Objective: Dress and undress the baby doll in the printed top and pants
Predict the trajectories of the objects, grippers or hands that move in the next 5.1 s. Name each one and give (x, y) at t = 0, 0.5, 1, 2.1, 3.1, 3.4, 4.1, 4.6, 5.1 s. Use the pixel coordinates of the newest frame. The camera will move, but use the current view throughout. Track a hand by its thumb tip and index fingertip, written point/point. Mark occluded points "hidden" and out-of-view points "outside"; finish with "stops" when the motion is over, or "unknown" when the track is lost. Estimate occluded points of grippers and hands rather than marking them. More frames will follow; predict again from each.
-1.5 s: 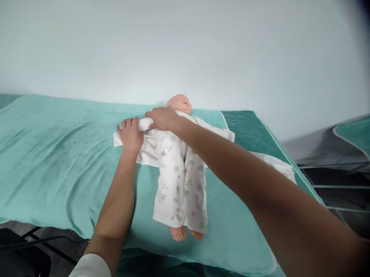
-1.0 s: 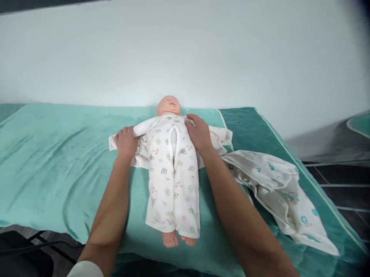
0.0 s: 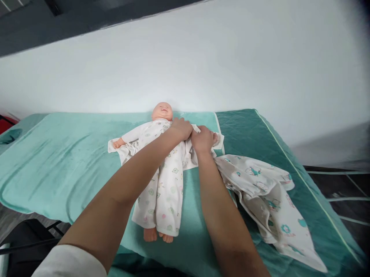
baby doll: (159, 135) (157, 133) (147, 139) (145, 141) (131, 141) (126, 142) (127, 144) (137, 135) (134, 136)
white baby pants with pastel print: (164, 183) (164, 183) (164, 183) (164, 183) (147, 180) (146, 183) (148, 184) (149, 172) (149, 176)
white baby top with pastel print: (191, 152) (190, 151) (186, 149) (185, 150) (182, 154) stops
left hand: (186, 134)/(186, 134) (182, 135)/(186, 132) (164, 129)/(170, 125) (167, 133)/(171, 128) (140, 134)/(140, 130) (144, 138)/(140, 139) (142, 137)/(140, 140) (147, 126)/(145, 127) (145, 134)/(142, 137)
right hand: (194, 130)/(196, 128) (196, 130)/(197, 128) (200, 131)/(200, 128) (201, 127)/(201, 122) (157, 135)/(160, 130) unknown

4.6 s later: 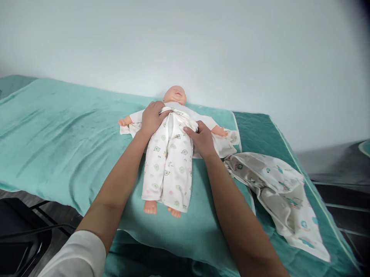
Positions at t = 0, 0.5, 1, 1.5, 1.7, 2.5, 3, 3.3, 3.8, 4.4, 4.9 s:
white baby pants with pastel print: (170, 160) (170, 164) (170, 174) (172, 174) (171, 173) (171, 161) (171, 169) (171, 171) (170, 170) (170, 174) (168, 179)
left hand: (170, 110)/(166, 111) (168, 118)/(162, 122) (161, 130)/(154, 140) (159, 131)/(155, 135) (157, 132)/(153, 134) (162, 128)/(157, 123) (164, 142)/(155, 144) (164, 139)/(156, 141) (163, 139)/(156, 139) (166, 163)/(157, 158) (161, 159)/(157, 155)
right hand: (184, 128)/(192, 132) (185, 126)/(192, 131) (187, 132)/(191, 136) (185, 148)/(191, 145) (182, 154)/(189, 144) (185, 138)/(190, 135) (187, 140)/(193, 143) (187, 146)/(195, 150) (176, 158)/(182, 150) (185, 149)/(188, 151) (174, 191)/(181, 172)

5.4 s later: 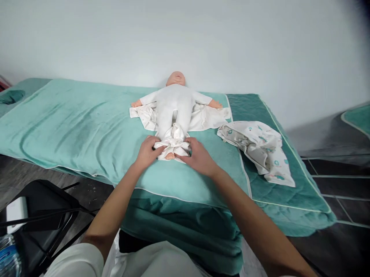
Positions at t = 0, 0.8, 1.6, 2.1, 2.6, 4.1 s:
white baby pants with pastel print: (173, 145) (179, 155) (180, 135) (181, 116) (182, 131) (163, 129)
left hand: (164, 145)/(160, 147) (173, 169)/(173, 158) (167, 113)/(159, 108) (179, 91)/(150, 90) (155, 114)/(128, 111) (169, 142)/(167, 137)
right hand: (176, 155)/(182, 142) (180, 159)/(187, 155) (180, 130)/(196, 116) (208, 51)/(212, 88) unknown

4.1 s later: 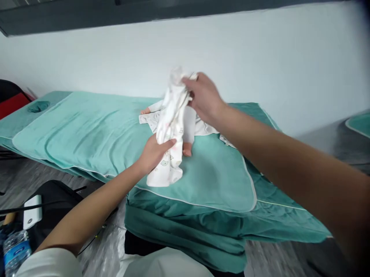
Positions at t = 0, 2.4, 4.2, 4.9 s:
baby doll: (187, 119) (127, 106) stops
white baby pants with pastel print: (171, 132) (159, 149) (185, 124) (45, 206)
white baby top with pastel print: (203, 127) (203, 127) (186, 139) (66, 203)
left hand: (178, 140)/(176, 137) (118, 114)/(118, 118) (182, 122)/(173, 114) (62, 200)/(35, 217)
right hand: (181, 78)/(185, 82) (160, 95)/(162, 105) (190, 107)/(173, 117) (172, 133)/(168, 132)

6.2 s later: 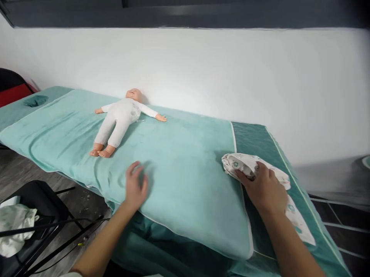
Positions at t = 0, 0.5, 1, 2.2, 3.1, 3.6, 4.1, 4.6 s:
white baby top with teal print: (246, 168) (198, 146) (198, 145) (204, 148) (199, 149) (189, 148) (193, 149) (187, 159)
white baby pants with teal print: (277, 189) (208, 159) (216, 153) (245, 135) (250, 165) (253, 176) (257, 179) (257, 179)
left hand: (144, 177)/(140, 169) (193, 141)/(193, 138) (184, 137)/(186, 141) (175, 136)/(171, 138) (159, 129)/(157, 133) (153, 129)/(151, 133) (172, 134)/(162, 128) (172, 138)/(166, 132)
right hand: (238, 169)/(254, 160) (203, 135)/(207, 126) (187, 148)/(190, 136) (238, 130)/(220, 129) unknown

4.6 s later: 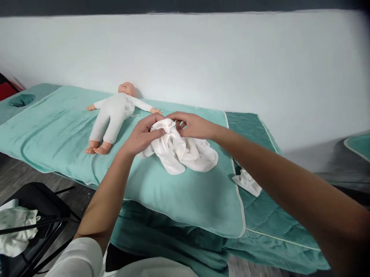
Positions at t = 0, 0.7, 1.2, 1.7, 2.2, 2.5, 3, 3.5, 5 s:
white baby top with teal print: (179, 148) (191, 138) (199, 151) (185, 153) (182, 148) (181, 141) (180, 141) (181, 140) (182, 143)
left hand: (166, 131)/(160, 125) (152, 116)/(148, 112) (147, 119)/(146, 120) (173, 142)/(176, 137) (171, 131)/(169, 120) (172, 126)/(169, 117) (173, 127)/(169, 121) (166, 153)/(165, 154) (138, 128)/(133, 120)
right hand: (171, 136)/(162, 127) (236, 118)/(223, 113) (252, 125)/(236, 121) (183, 142)/(185, 135) (185, 134)/(193, 124) (184, 129)/(192, 119) (184, 130)/(189, 124) (189, 157)/(191, 161) (162, 131)/(167, 122)

